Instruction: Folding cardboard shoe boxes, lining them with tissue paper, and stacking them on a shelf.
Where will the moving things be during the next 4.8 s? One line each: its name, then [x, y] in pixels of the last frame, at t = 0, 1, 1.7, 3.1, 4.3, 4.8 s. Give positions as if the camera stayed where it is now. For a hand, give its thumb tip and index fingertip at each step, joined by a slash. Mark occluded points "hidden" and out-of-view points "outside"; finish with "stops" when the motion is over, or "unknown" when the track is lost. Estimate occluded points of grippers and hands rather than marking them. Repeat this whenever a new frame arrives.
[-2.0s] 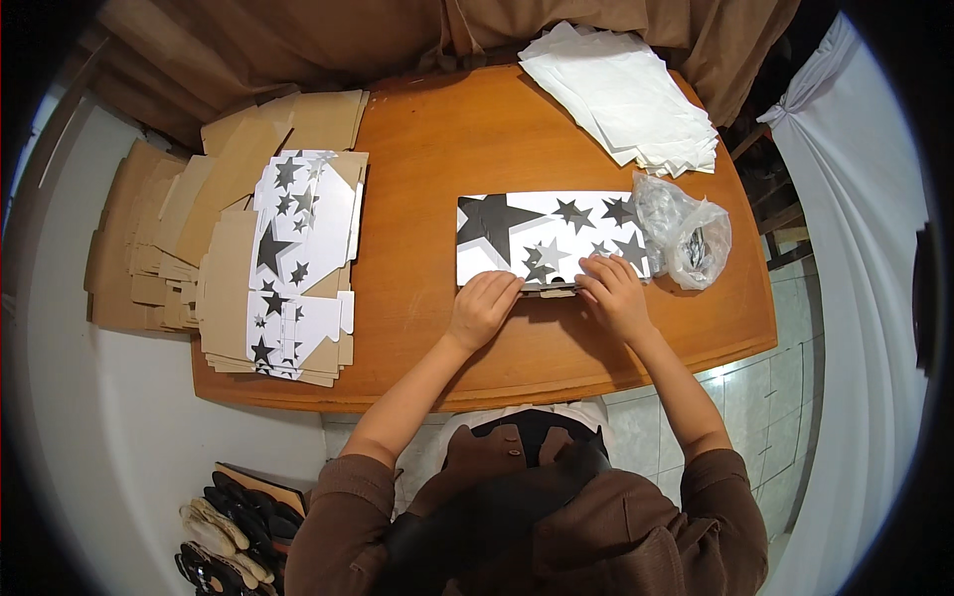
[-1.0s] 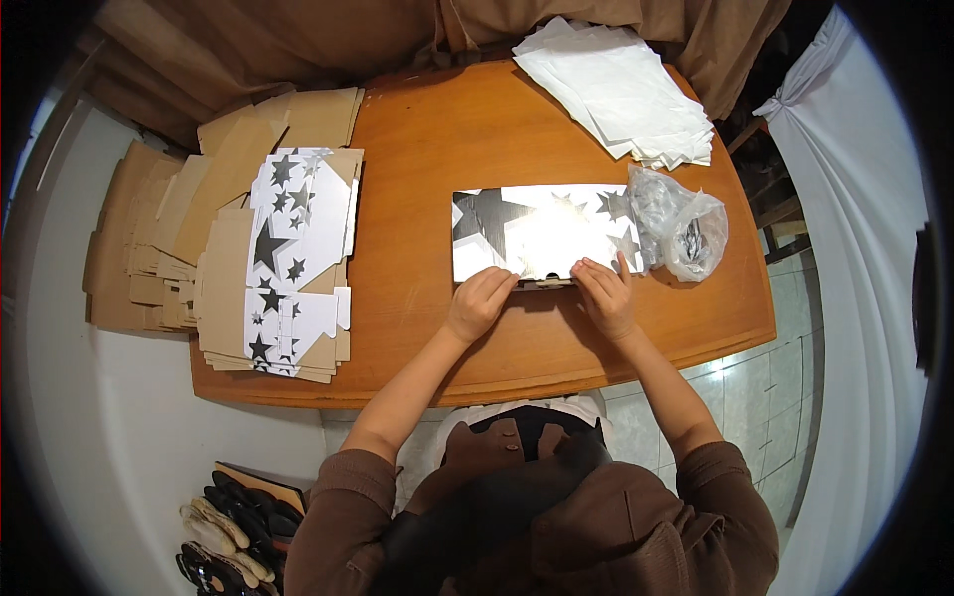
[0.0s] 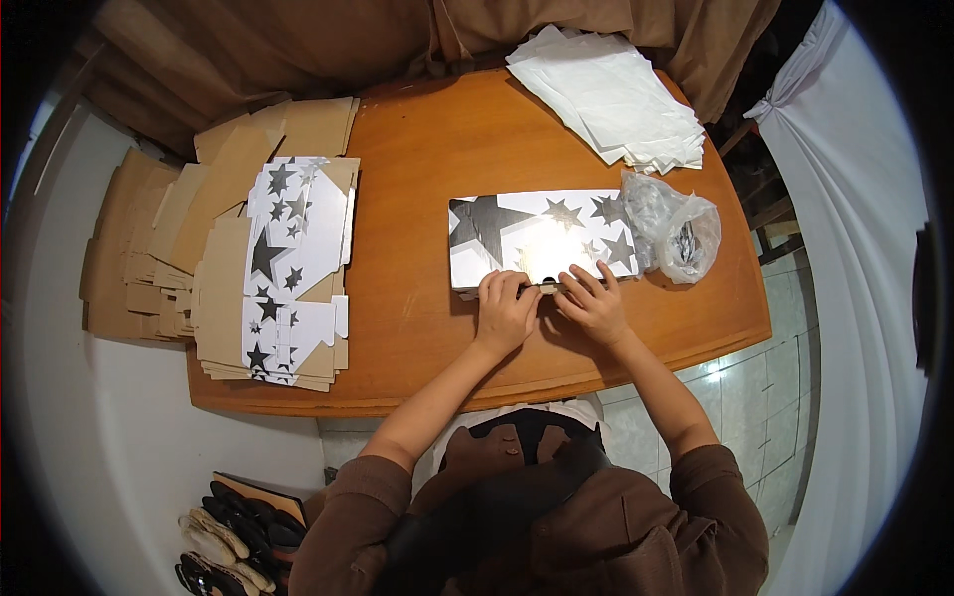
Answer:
white shoe box with black stars: [543, 240] [544, 238] [536, 240] [532, 256] [416, 578] hidden
left hand: [537, 297]/[536, 291] [534, 294]/[539, 277] [556, 285]/[562, 243] [517, 354]/[473, 290] [459, 537]/[420, 558] outside
right hand: [566, 305]/[561, 296] [563, 291]/[563, 284] [571, 205]/[574, 191] [587, 279]/[588, 235] [478, 506]/[424, 548] outside

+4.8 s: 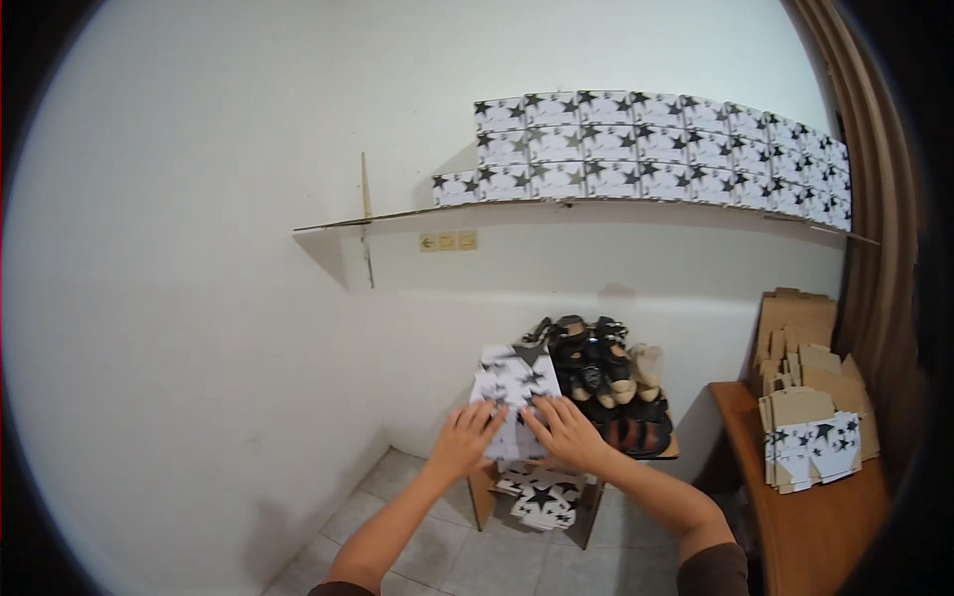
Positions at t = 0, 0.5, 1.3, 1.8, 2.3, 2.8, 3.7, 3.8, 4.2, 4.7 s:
white shoe box with black stars: [514, 398] [381, 225] [435, 158] [445, 157] [448, 159] [451, 160] hidden hidden hidden hidden
left hand: [491, 456]/[505, 408] [376, 288]/[378, 238] [427, 180]/[427, 140] [445, 180]/[440, 158] [456, 184]/[441, 166] [538, 246]/[539, 231] [751, 494]/[759, 484] [765, 495]/[774, 484] [769, 511]/[775, 505] [788, 500]/[798, 491]
right hand: [547, 445]/[526, 407] [425, 268]/[387, 241] [469, 175]/[437, 146] [463, 177]/[456, 156] [461, 182]/[469, 166] [561, 244]/[562, 230] [762, 503]/[779, 493] [773, 506]/[789, 497] [774, 514]/[780, 510] [793, 507]/[795, 505]

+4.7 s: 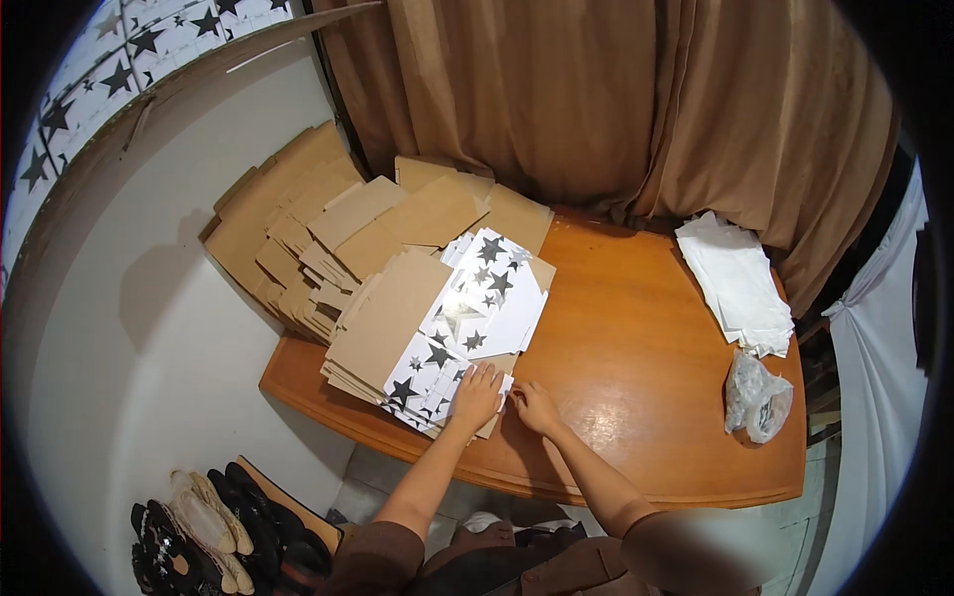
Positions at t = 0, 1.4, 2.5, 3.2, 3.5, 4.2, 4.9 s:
white shoe box with black stars: [444, 328] [633, 341] [688, 358] [673, 363] [670, 370] [675, 373] [667, 363]
left hand: [500, 396]/[499, 374] [653, 367]/[649, 362] [652, 404]/[644, 376] [636, 405]/[629, 368] [631, 415]/[623, 377] [626, 482]/[637, 435] [653, 398]/[640, 392]
right hand: [517, 397]/[514, 388] [658, 371]/[655, 363] [695, 351]/[695, 329] [665, 378]/[674, 345] [661, 381]/[670, 346] [655, 393]/[669, 359] [660, 379]/[684, 356]

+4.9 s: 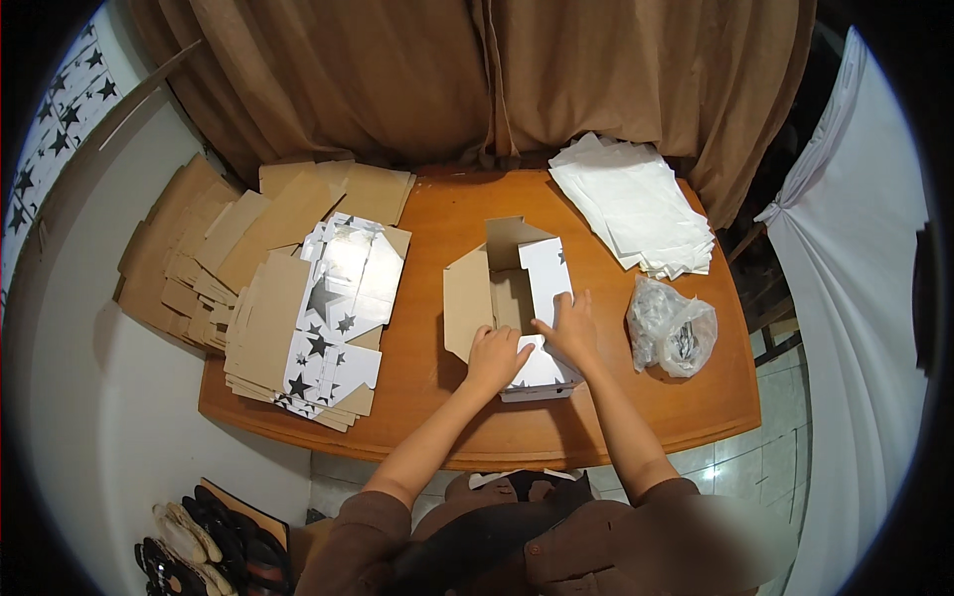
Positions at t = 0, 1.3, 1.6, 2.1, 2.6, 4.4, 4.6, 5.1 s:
white shoe box with black stars: [516, 310] [521, 313] [523, 312] [526, 327] [528, 333] [507, 357] stops
left hand: [529, 347]/[515, 341] [537, 349]/[521, 336] [543, 335]/[523, 312] [526, 267]/[529, 264] [524, 300]/[528, 295] [430, 366]/[441, 338] [428, 365]/[452, 350] [456, 352]/[471, 343]
right hand: [540, 324]/[563, 294] [537, 324]/[564, 277] [541, 328]/[565, 286] [542, 346]/[561, 295] [542, 346]/[559, 299] [528, 355]/[509, 325] [536, 366]/[524, 341] [514, 338]/[490, 318]

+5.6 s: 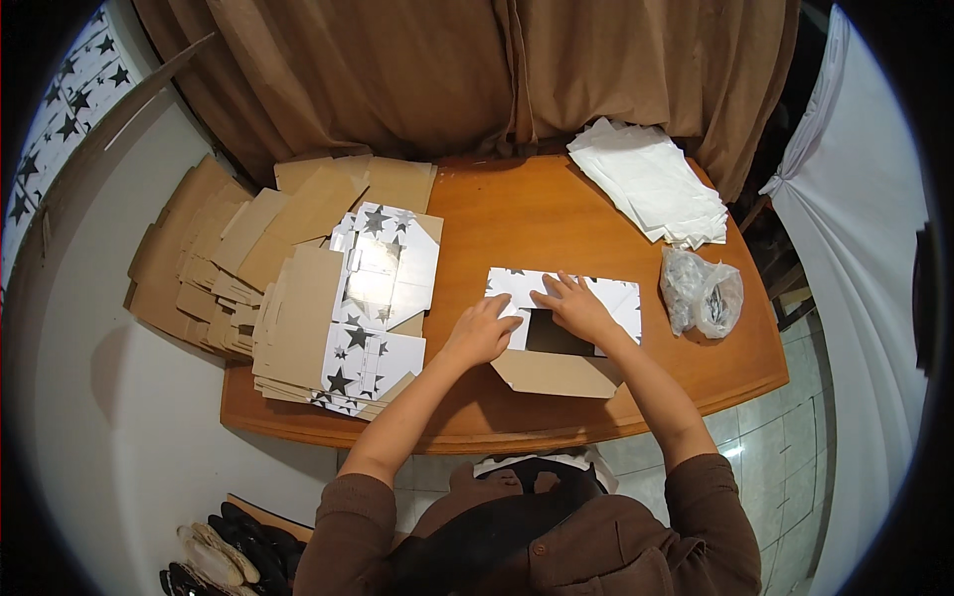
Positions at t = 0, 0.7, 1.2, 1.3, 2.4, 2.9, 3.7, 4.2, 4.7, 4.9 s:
white shoe box with black stars: [562, 329] [564, 327] [559, 331] [558, 329] [558, 331] [560, 330] [561, 269] [569, 288] [572, 289] [576, 284]
left hand: [507, 332]/[518, 321] [527, 318]/[510, 275] [525, 317]/[502, 288] [513, 322]/[507, 300] [524, 365]/[525, 334] [528, 367]/[526, 338] [461, 252]/[463, 266] [511, 338]/[489, 319] [601, 338]/[582, 305] [602, 342]/[578, 303]
right hand: [557, 314]/[535, 294] [556, 313]/[535, 293] [555, 320]/[537, 301] [562, 328]/[545, 311] [583, 360]/[581, 333] [584, 361]/[581, 339] [660, 241]/[639, 251] [643, 321]/[646, 295] [621, 252]/[621, 228] [632, 251]/[631, 232]

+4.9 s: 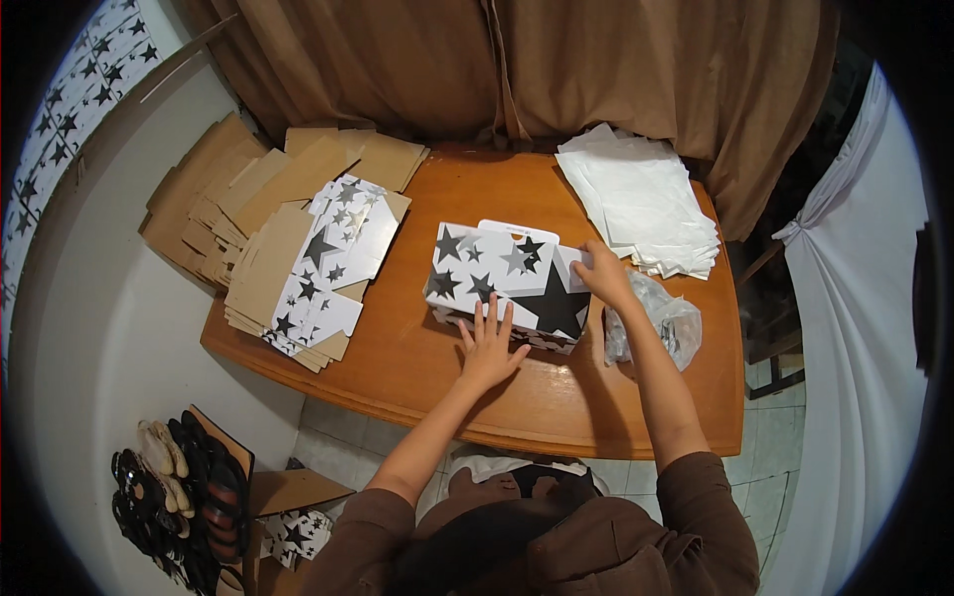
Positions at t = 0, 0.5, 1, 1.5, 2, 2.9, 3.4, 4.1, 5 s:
white shoe box with black stars: [508, 285] [502, 271] [493, 313] [489, 313] [493, 306] [491, 298] [483, 305] [491, 304] [478, 305]
left hand: [526, 349]/[508, 304] [518, 333]/[489, 284] [431, 317]/[436, 299] [432, 263]/[410, 253] [429, 257]/[420, 243] [417, 341]/[420, 323] [421, 349]/[414, 367] [419, 343]/[408, 354] [549, 378]/[544, 358]
right hand: [576, 263]/[583, 244] [520, 299]/[520, 283] [546, 255]/[558, 209] [535, 326]/[501, 316] unknown

